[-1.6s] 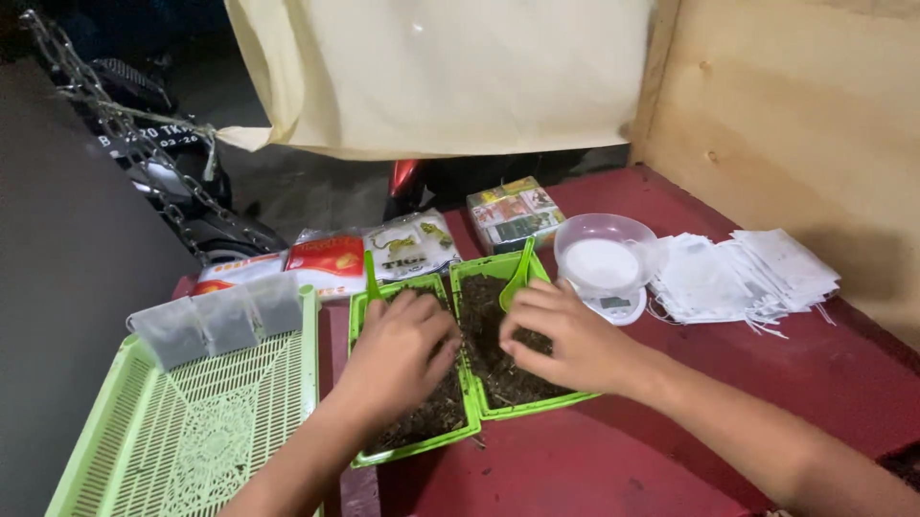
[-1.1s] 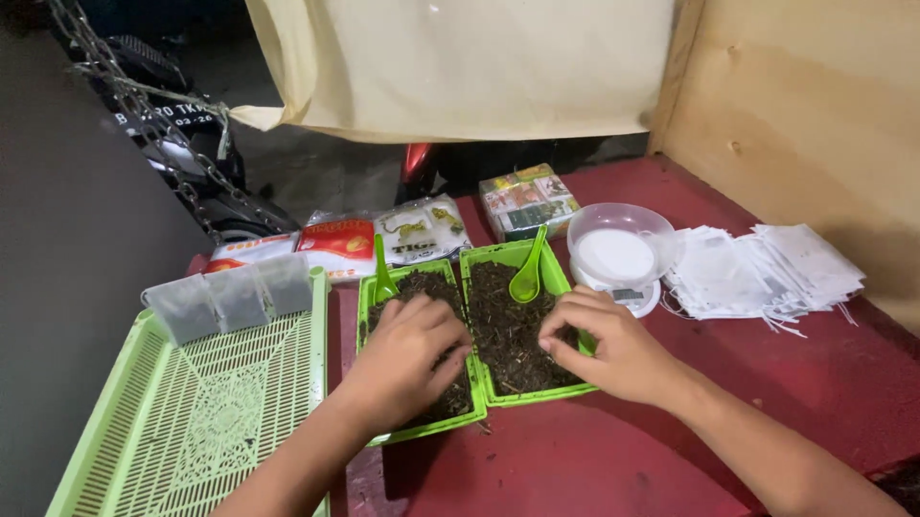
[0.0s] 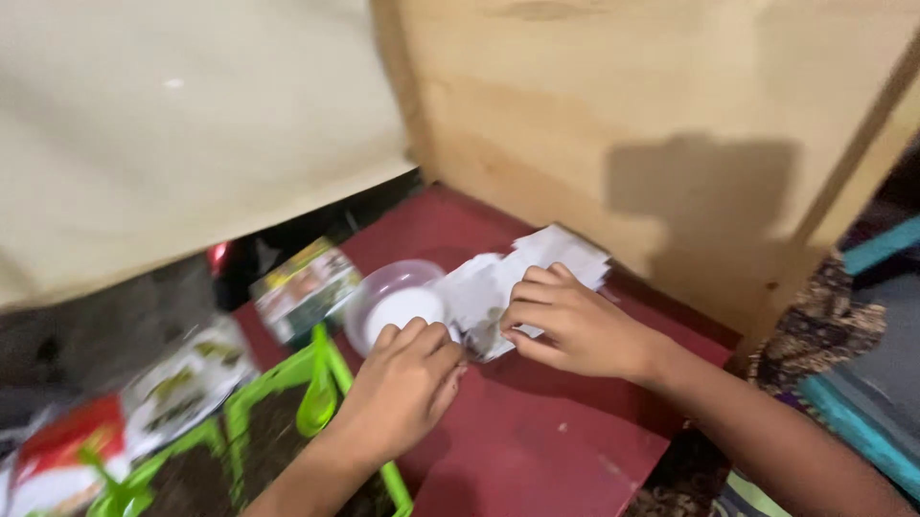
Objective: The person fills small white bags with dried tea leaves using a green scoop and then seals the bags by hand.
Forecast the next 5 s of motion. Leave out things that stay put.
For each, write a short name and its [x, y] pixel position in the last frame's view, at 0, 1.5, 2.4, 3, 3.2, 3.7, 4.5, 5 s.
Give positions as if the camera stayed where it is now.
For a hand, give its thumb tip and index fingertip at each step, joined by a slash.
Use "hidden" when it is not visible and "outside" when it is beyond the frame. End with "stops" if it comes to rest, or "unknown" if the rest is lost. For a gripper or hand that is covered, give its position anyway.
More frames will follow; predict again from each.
small white drawstring tea bag: [484, 333] [348, 351] outside outside outside outside outside outside
left hand: [461, 371]/[453, 369] [335, 376]/[326, 366] outside outside outside outside outside outside
right hand: [506, 336]/[510, 335] [353, 349]/[350, 336] outside outside outside outside outside outside

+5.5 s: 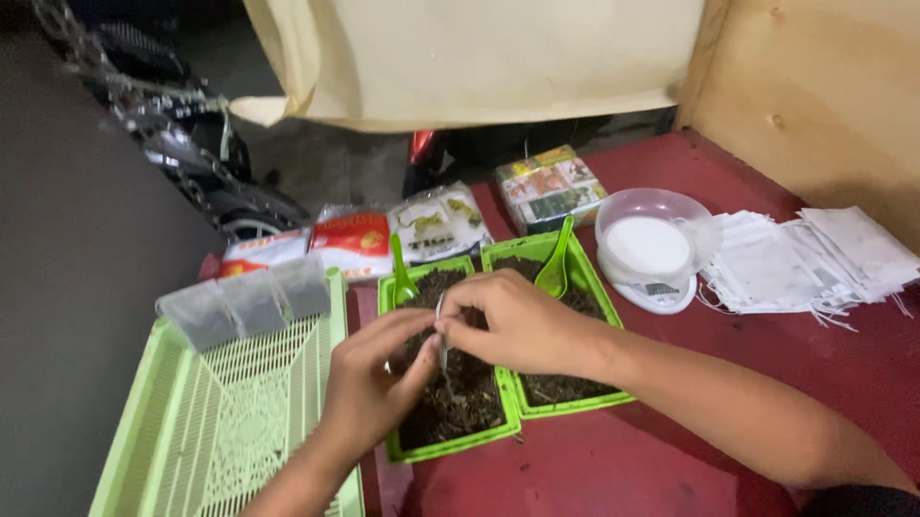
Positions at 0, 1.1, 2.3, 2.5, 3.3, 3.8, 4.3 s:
small white drawstring tea bag: [443, 339] [440, 339] [441, 327] [439, 328] [439, 336] [428, 344] [416, 343]
left hand: [438, 342]/[440, 321] [436, 345]/[443, 325] [422, 334]/[428, 326] [419, 336]/[423, 332] [429, 336]/[428, 338] [453, 371]/[447, 312] [439, 368]/[437, 338]
right hand: [443, 324]/[444, 336] [436, 328]/[441, 343] [461, 316]/[470, 328] [468, 315]/[477, 323] [467, 351]/[460, 345] [447, 362]/[462, 367] [455, 376]/[419, 359]

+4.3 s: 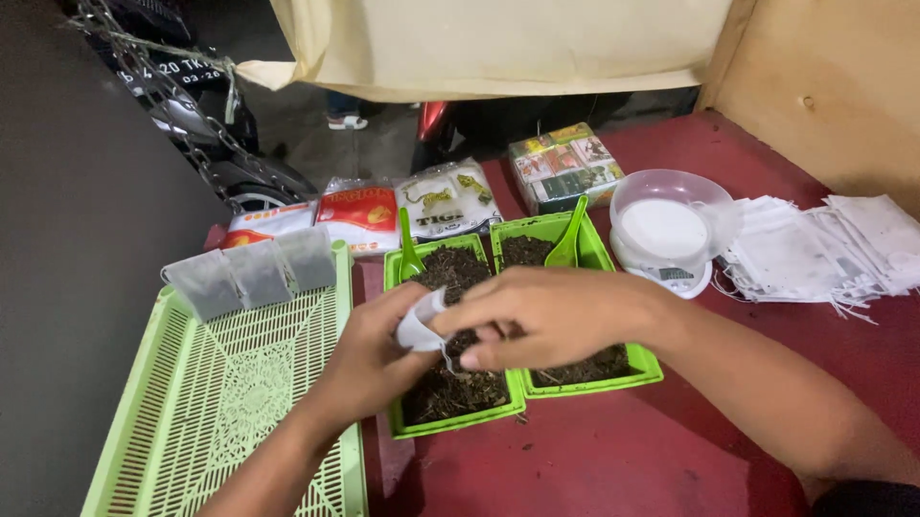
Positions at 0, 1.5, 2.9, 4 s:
green plastic scoop: [566, 243] [567, 270] [593, 262] [560, 301]
left hand: [446, 351]/[445, 320] [444, 331]/[438, 317] [451, 336]/[446, 325] [445, 329]/[442, 305]
right hand: [463, 359]/[426, 340] [577, 275]/[561, 260] [602, 287]/[602, 282] [582, 318]/[563, 308]

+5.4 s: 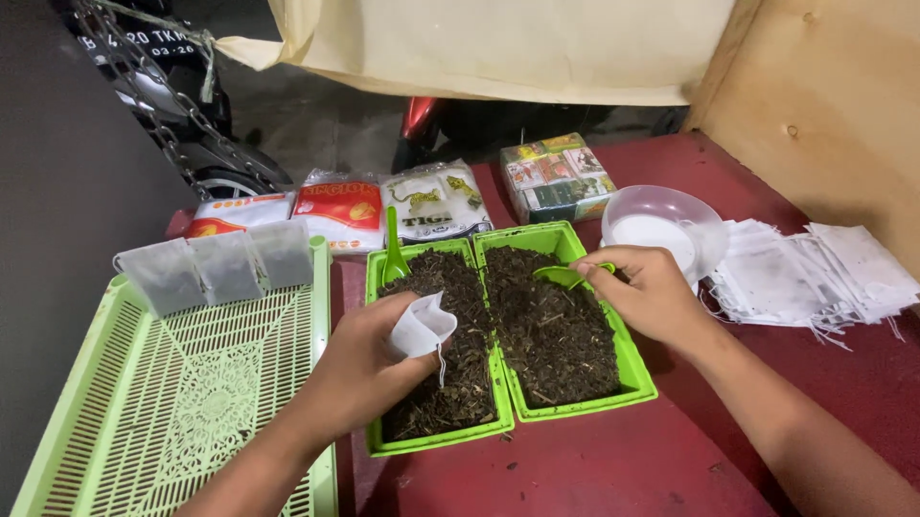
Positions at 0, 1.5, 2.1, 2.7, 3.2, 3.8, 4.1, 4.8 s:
green plastic scoop: [569, 274] [579, 302] [583, 295] [568, 294] [556, 291] [481, 286] [481, 286] [477, 294]
left hand: [433, 355]/[430, 349] [434, 348]/[434, 333] [434, 357]/[423, 340] [436, 371]/[440, 316] [431, 374]/[433, 315] [423, 357]/[420, 309] [422, 362]/[419, 311] [429, 359]/[426, 314]
right hand: [583, 267]/[573, 268] [595, 295]/[574, 301] [605, 275]/[586, 285] [610, 264]/[590, 276] [599, 258]/[580, 268] [508, 247]/[493, 265] [506, 247]/[491, 265] [493, 265]/[475, 282]

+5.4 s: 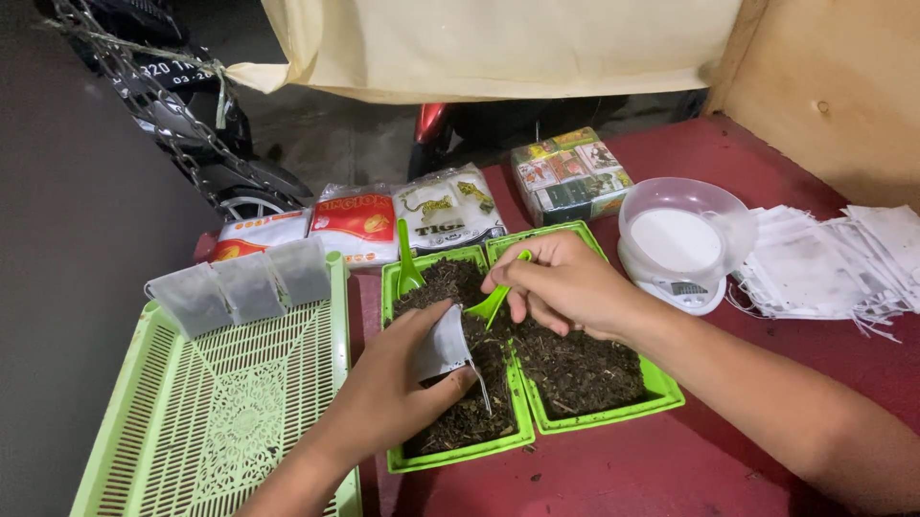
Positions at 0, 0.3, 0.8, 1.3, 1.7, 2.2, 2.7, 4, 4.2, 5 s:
green plastic scoop: [489, 304] [494, 297] [489, 301] [481, 304] [485, 297] [480, 311] [469, 320] [453, 312] [456, 310] [547, 238]
left hand: [474, 374]/[456, 304] [462, 350]/[457, 292] [468, 355]/[456, 295] [461, 354]/[461, 300] [466, 351]/[464, 310] [474, 363]/[470, 321] [477, 360]/[473, 331] [469, 349]/[461, 329] [472, 351]/[458, 335] [468, 352]/[462, 325]
right hand: [499, 274]/[484, 293] [505, 266]/[489, 284] [496, 273]/[482, 292] [486, 278]/[474, 295] [489, 269]/[479, 286] [485, 287]/[470, 303] [472, 315]/[460, 318] [495, 333]/[474, 315] [498, 325]/[478, 308] [552, 234]/[553, 233]

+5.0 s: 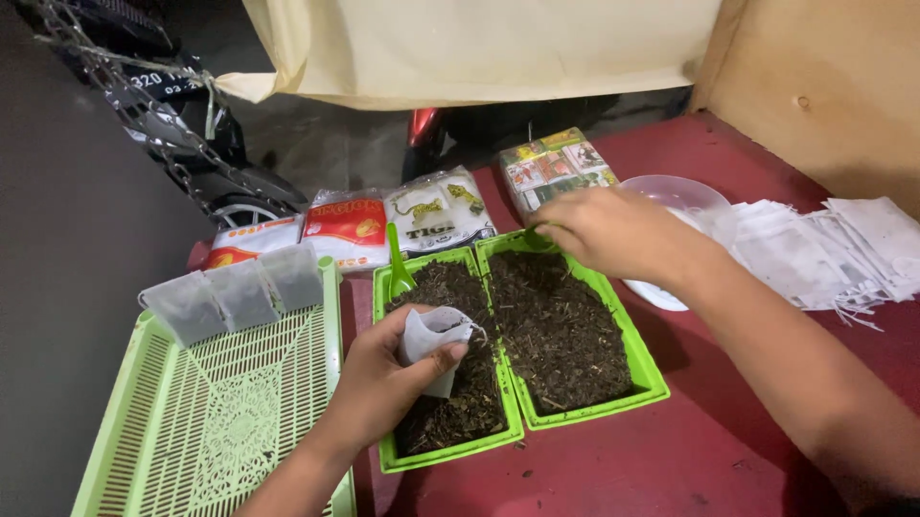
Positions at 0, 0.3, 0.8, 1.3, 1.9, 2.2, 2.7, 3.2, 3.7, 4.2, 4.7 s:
green plastic scoop: [536, 237] [548, 250] [559, 265] [554, 253] [499, 280] [492, 282] [484, 282] [475, 290] [467, 301] [459, 300] [453, 303]
left hand: [461, 351]/[455, 325] [462, 351]/[456, 325] [462, 352]/[457, 326] [466, 357]/[459, 334] [472, 365]/[454, 321] [476, 368]/[451, 320] [477, 358]/[453, 335] [473, 350]/[454, 342] [468, 349]/[455, 310] [468, 346]/[453, 298] [468, 350]/[451, 300]
right hand: [541, 233]/[543, 232] [550, 240]/[548, 245] [555, 240]/[554, 259] [560, 208]/[559, 228] [512, 237]/[501, 258] [503, 242]/[494, 260] [492, 248]/[483, 266] [482, 263]/[470, 280] [472, 287]/[456, 298] [477, 299]/[461, 294] [476, 305]/[459, 298]

